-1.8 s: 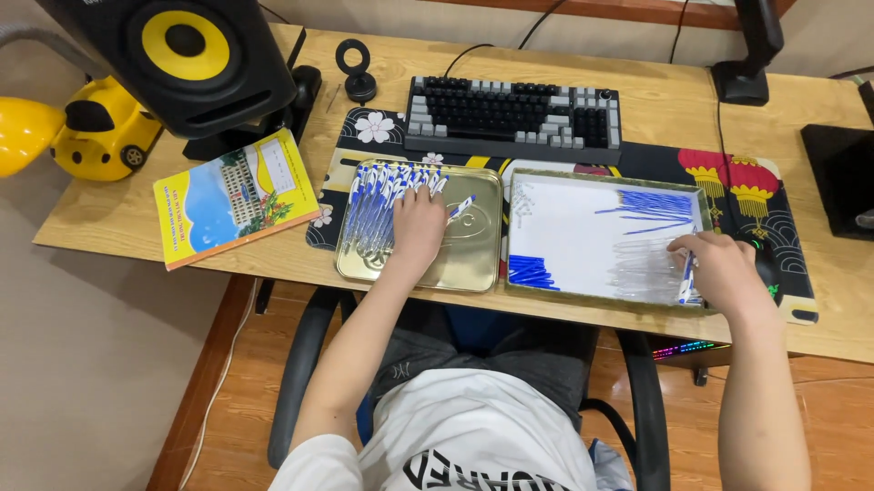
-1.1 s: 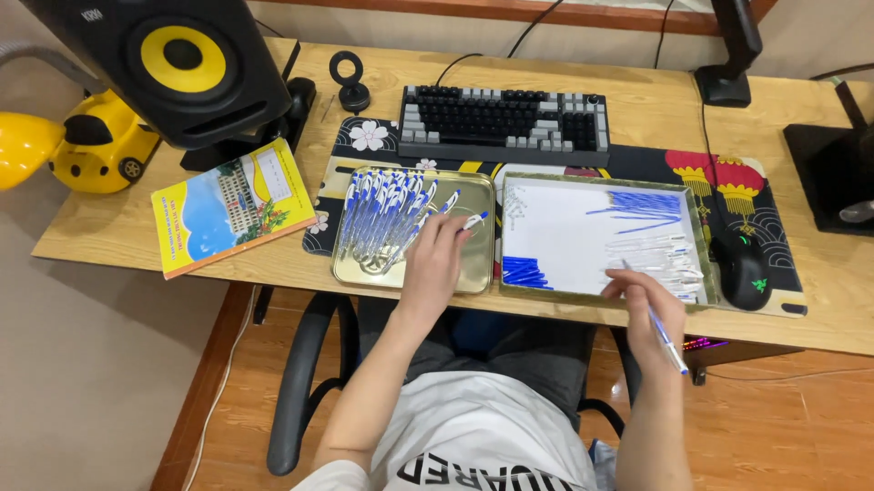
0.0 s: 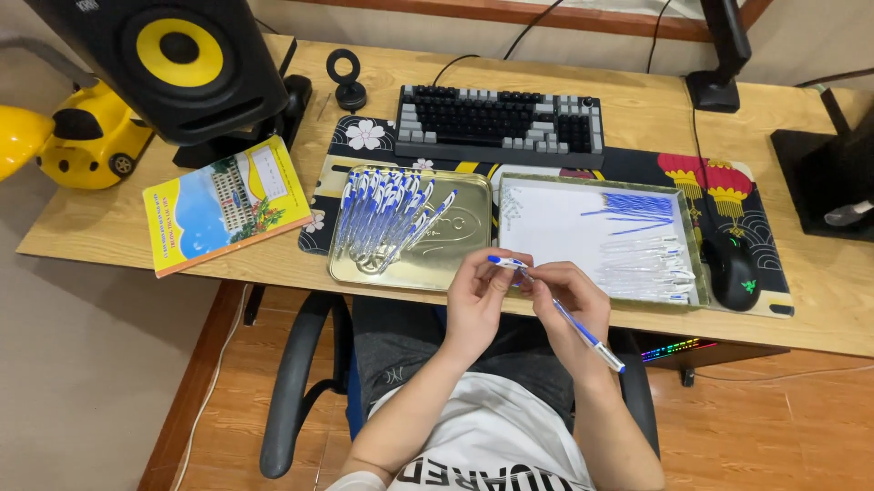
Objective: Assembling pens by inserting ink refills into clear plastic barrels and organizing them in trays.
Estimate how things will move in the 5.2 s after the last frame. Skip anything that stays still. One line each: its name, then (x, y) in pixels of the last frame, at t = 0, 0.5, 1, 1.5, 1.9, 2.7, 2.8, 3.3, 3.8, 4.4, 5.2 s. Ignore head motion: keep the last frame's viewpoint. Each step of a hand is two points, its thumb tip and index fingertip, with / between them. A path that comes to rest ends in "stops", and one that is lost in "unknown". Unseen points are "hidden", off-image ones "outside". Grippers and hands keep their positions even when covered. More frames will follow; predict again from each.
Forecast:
blue and white pen: (582, 330) (631, 338) (529, 296) (540, 304) (634, 283) (626, 227) (620, 231) (634, 240) (638, 265) (567, 209) (656, 210)
blue and white pen with clear barrel: (516, 265) (534, 283) (454, 283) (528, 271) (611, 231) hidden hidden hidden hidden hidden hidden
thin blue ink refill: hidden hidden hidden hidden (533, 291) (505, 248) (508, 249) (504, 250) (503, 253) (493, 248) (624, 193)
small blue pen plunger: hidden (579, 290) (506, 274) hidden hidden hidden hidden hidden hidden hidden hidden
left hand: (510, 268)/(511, 252) (529, 293)/(544, 279) (441, 267)/(445, 246) (481, 269)/(483, 269) (516, 300)/(524, 299) (488, 283)/(496, 284) (489, 283)/(496, 284) (485, 285)/(492, 285) (487, 288)/(493, 288) (476, 283)/(482, 285) (427, 242)/(433, 238)
right hand: (534, 279)/(528, 273) (601, 289)/(589, 286) (501, 278)/(501, 271) (506, 272)/(509, 255) (599, 223)/(604, 214) (613, 200)/(612, 194) (615, 206)/(610, 201) (622, 226)/(619, 222) (628, 252)/(624, 240) (534, 188)/(531, 198) (648, 195)/(649, 180)

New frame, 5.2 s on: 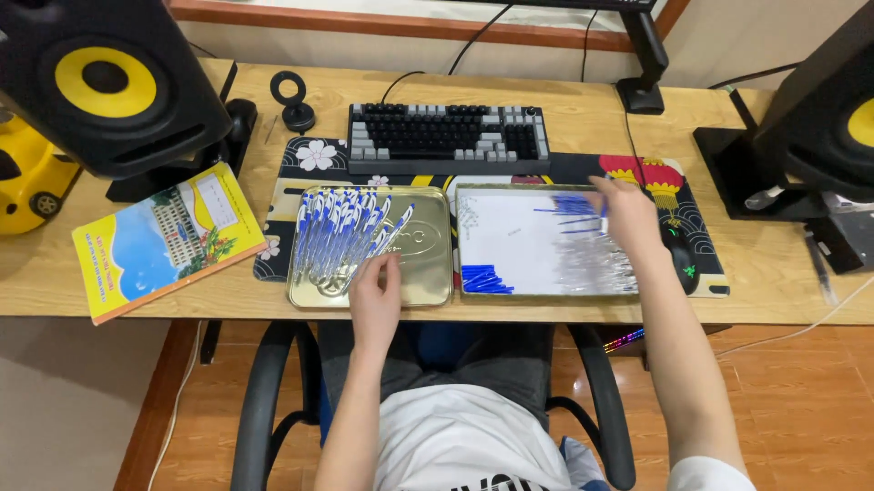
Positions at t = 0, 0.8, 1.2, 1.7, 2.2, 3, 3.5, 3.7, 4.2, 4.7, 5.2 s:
blue and white pen: (604, 213) (675, 267) (669, 259) (667, 255) (682, 252) (682, 256) (681, 255) (682, 255) (676, 264) (696, 270) (559, 337)
blue and white pen with clear barrel: (392, 235) (392, 235) (392, 235) (406, 234) (410, 259) (428, 282) (422, 288) (425, 293) (419, 294) (419, 279) (481, 268)
black computer mouse: (679, 258) (669, 249) (664, 238) (660, 232) (683, 235) (680, 239) (679, 238) (678, 238) (669, 247) (674, 251) (683, 260)
left hand: (391, 263)/(396, 258) (381, 267)/(378, 253) (393, 264)/(387, 255) (405, 256)/(404, 236) (408, 268)/(408, 246) (429, 286)/(433, 273) (424, 287)/(420, 268) (425, 288)/(418, 270) (414, 287)/(400, 264) (400, 272)/(391, 263) (470, 270)/(457, 259)
right hand: (595, 199)/(594, 185) (661, 250)/(676, 231) (657, 241)/(668, 219) (655, 237)/(665, 216) (676, 238)/(695, 222) (670, 243)/(696, 227) (672, 240)/(695, 225) (670, 241)/(694, 227) (664, 251)/(677, 235) (690, 245)/(704, 233) (503, 288)/(507, 277)

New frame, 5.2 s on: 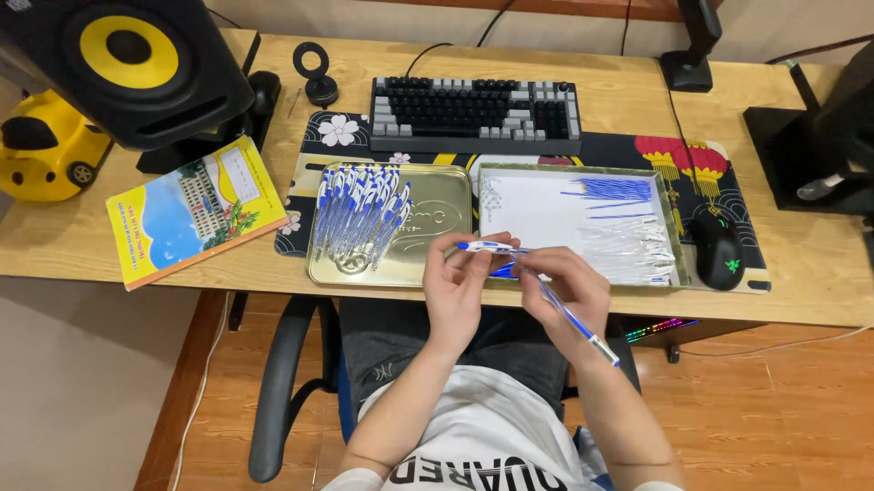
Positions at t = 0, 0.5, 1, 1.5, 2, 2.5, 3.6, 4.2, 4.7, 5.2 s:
blue and white pen: (578, 325) (566, 319) (566, 313) (530, 285) (533, 306) (576, 288) (598, 250) (539, 204) (610, 205) (599, 213)
blue and white pen with clear barrel: (497, 248) (504, 250) (512, 263) (465, 251) (473, 250) (551, 224) hidden hidden hidden hidden
thin blue ink refill: hidden hidden hidden hidden hidden hidden (520, 251) (468, 230) (590, 170) (582, 188)
small blue pen plunger: hidden hidden (533, 268) (503, 264) hidden hidden hidden hidden hidden hidden
left hand: (487, 250)/(474, 238) (494, 254)/(480, 245) (515, 264)/(518, 254) (466, 253)/(471, 231) (432, 240)/(433, 232) (508, 279)/(514, 277) (494, 280)/(499, 280) (458, 258)/(466, 260) (426, 235)/(425, 223) (403, 236)/(402, 227)
right hand: (521, 270)/(526, 259) (516, 264)/(511, 256) (531, 265)/(530, 255) (505, 260)/(506, 257) (491, 269)/(486, 262) (541, 231)/(534, 225) (545, 207)/(536, 220) (499, 180)/(494, 191) (618, 187)/(604, 180) (592, 198)/(588, 192)

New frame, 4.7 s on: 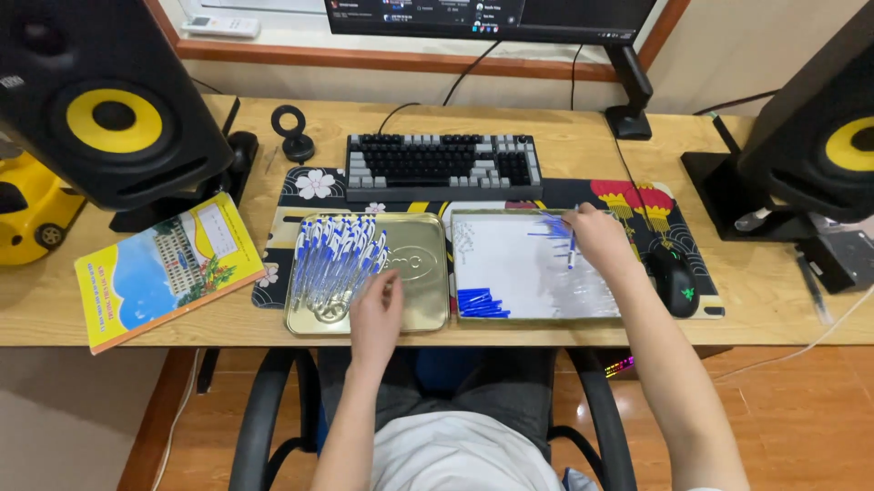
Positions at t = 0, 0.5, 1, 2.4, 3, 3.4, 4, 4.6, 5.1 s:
blue and white pen: (572, 247) (563, 255) (569, 261) (532, 359) (553, 348) (499, 323) (512, 319) (649, 254) (496, 253)
blue and white pen with clear barrel: hidden (386, 267) (397, 267) (467, 297) (487, 308) (421, 295) (495, 280) (612, 196) hidden
thin blue ink refill: (552, 215) (546, 232) (546, 235) hidden hidden hidden hidden hidden hidden
thin blue ink refill: hidden hidden hidden hidden hidden hidden hidden (494, 274) (430, 270)
small blue pen plunger: hidden hidden hidden hidden (512, 308) (472, 310) hidden hidden hidden
left hand: (402, 284)/(401, 272) (380, 285)/(379, 276) (396, 281)/(398, 269) (467, 300)/(459, 288) (483, 311)/(488, 298) (423, 298)/(423, 277) (451, 288)/(457, 292) (472, 305)/(480, 306) (420, 303)/(424, 301)
right hand: (578, 231)/(565, 224) (556, 242)/(552, 236) (556, 245)/(550, 237) (483, 311)/(482, 305) (519, 303)/(509, 301) (473, 304)/(472, 300) (480, 282)/(476, 273) (605, 197)/(579, 193) (472, 246)/(476, 252)

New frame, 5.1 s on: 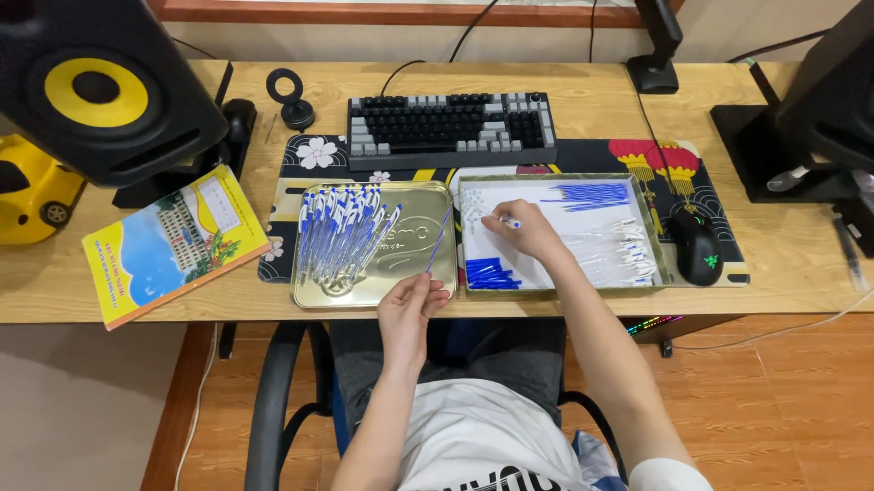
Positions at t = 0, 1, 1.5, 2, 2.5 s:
blue and white pen: (508, 222) (582, 221) (642, 258) hidden hidden
thin blue ink refill: (438, 243) (549, 190) hidden hidden hidden
left hand: (428, 277)/(433, 275) (463, 270)/(470, 256) (368, 254)/(365, 245) (376, 253)/(370, 241) (385, 260)/(384, 248)
right hand: (482, 216)/(487, 222) (549, 203)/(546, 199) (613, 256)/(612, 245) outside (689, 424)/(690, 423)

